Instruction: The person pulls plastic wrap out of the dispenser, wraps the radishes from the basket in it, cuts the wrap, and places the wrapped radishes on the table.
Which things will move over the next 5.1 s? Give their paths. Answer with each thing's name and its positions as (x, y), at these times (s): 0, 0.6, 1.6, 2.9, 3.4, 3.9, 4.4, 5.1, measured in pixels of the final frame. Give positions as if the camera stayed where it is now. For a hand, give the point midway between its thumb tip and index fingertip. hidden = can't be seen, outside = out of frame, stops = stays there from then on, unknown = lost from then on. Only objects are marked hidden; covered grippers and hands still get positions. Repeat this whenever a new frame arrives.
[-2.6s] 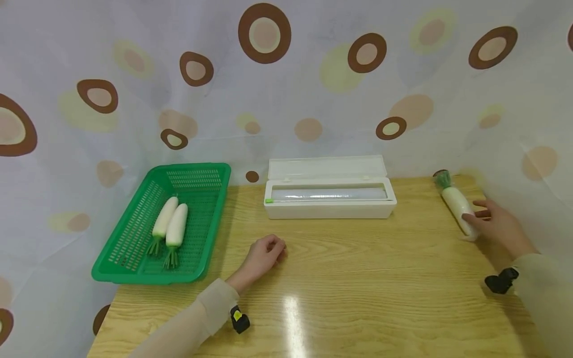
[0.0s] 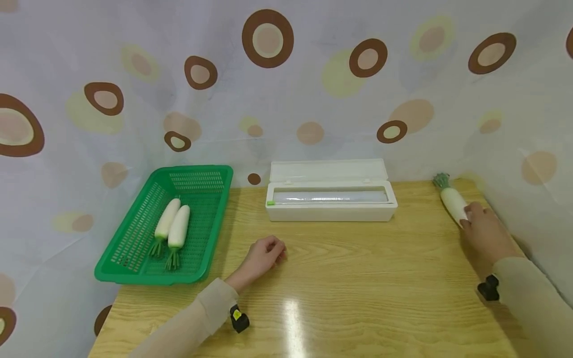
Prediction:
left hand: (291, 244) (291, 244) (292, 242) (291, 201) (290, 202) (289, 199) stops
right hand: (464, 215) (465, 213) (469, 207) (384, 200) (381, 203) (380, 200) (377, 199) (373, 199)

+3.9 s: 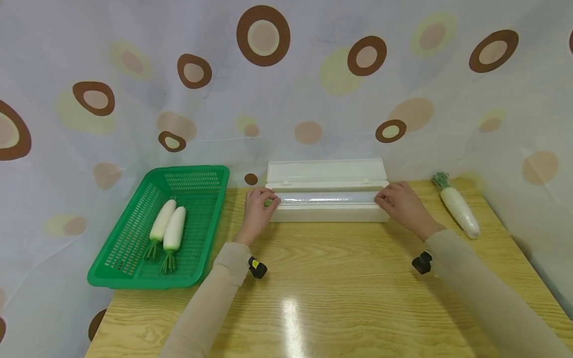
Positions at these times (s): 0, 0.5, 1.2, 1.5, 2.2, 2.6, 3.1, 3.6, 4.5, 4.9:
right hand: (378, 200) (375, 200) (371, 200) (371, 202) (371, 198) (370, 196) (378, 190) (375, 196) (380, 193) (383, 189)

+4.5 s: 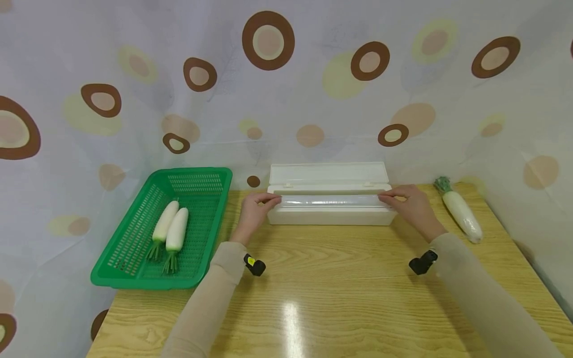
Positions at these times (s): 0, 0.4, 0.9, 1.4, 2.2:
clear plastic wrap sheet: (329, 201) (330, 199) (332, 193) (333, 187) (334, 179)
left hand: (287, 197) (288, 193) (286, 183) (283, 172) (277, 158)
right hand: (382, 197) (385, 192) (390, 182) (395, 170) (405, 152)

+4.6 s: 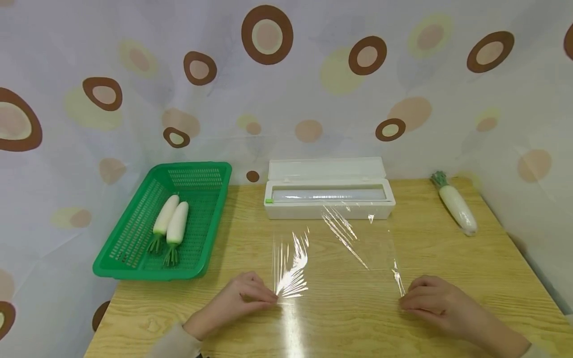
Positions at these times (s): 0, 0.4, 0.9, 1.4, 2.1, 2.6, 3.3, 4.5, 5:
white radish with green top: (177, 225) (177, 225) (177, 225) (177, 225) (177, 225) (177, 225) (177, 225) (179, 212) (175, 186)
left hand: (281, 298) (283, 303) (283, 303) (283, 303) (281, 308) (270, 283) (200, 188) (191, 208) (187, 182)
right hand: (407, 304) (396, 310) (389, 301) (383, 296) (392, 298) stops

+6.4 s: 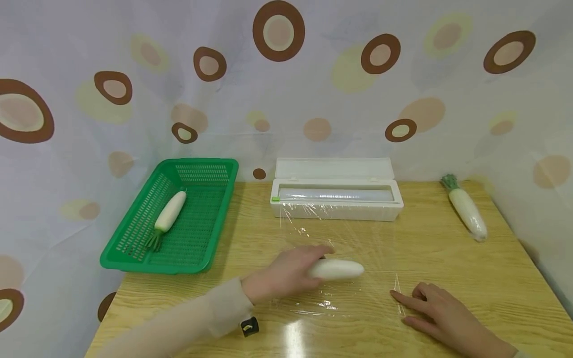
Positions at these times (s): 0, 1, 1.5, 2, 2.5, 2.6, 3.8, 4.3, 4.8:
white radish with green top: (331, 270) (352, 287) (350, 286) (350, 287) (349, 285) (349, 285) (343, 279) stops
left hand: (333, 264) (353, 281) (352, 281) (352, 281) (350, 279) (349, 279) (331, 271) (302, 305) (298, 298)
right hand: (399, 301) (399, 301) (399, 301) (399, 301) (399, 301) (400, 300) (399, 315) (399, 309) (401, 297)

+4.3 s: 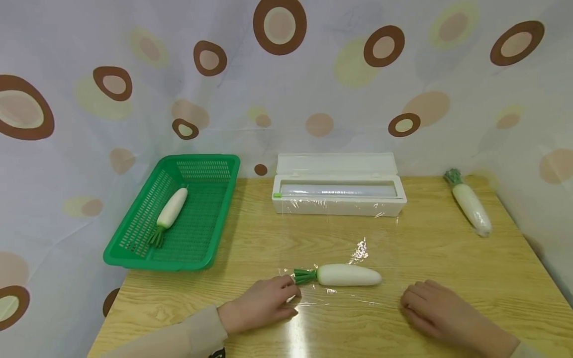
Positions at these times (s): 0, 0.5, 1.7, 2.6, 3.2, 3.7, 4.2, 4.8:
white radish with green top: (344, 275) (344, 275) (342, 267) (342, 261) (344, 261) (345, 260) (344, 259) (341, 254)
clear plastic wrap sheet: (340, 248) (340, 245) (341, 238) (339, 235) stops
left hand: (304, 301) (301, 294) (299, 257) (301, 244) (337, 257) (337, 257) (336, 254) (334, 249)
right hand: (402, 306) (404, 294) (397, 265) (388, 263) (392, 253) (389, 249) (381, 236) (361, 251)

